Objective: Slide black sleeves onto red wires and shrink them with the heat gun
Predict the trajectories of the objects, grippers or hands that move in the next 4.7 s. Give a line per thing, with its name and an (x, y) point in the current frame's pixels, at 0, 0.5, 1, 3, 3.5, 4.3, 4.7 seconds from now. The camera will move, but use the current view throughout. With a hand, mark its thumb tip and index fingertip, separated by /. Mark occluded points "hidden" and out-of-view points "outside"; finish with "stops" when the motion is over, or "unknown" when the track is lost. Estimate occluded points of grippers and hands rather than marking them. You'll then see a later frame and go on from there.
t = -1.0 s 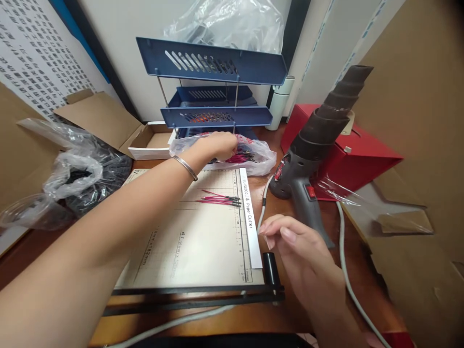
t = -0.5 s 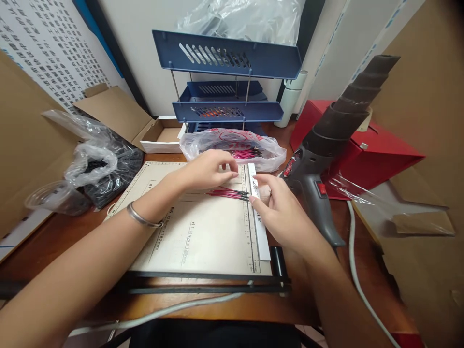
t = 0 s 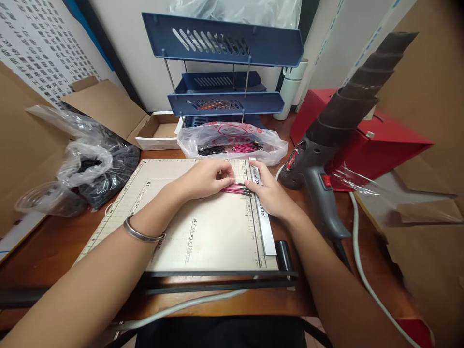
left hand: (233, 180)/(231, 183) (236, 185)/(233, 183) (238, 189)/(234, 184) (230, 187)/(230, 188) (226, 178)/(227, 179) (234, 186)/(232, 188) (234, 184)/(232, 187)
right hand: (246, 180)/(247, 162) (248, 177)/(247, 163) (242, 193)/(246, 160) (252, 172)/(245, 172) (247, 186)/(244, 187) (250, 185)/(248, 187) (250, 187)/(247, 191)

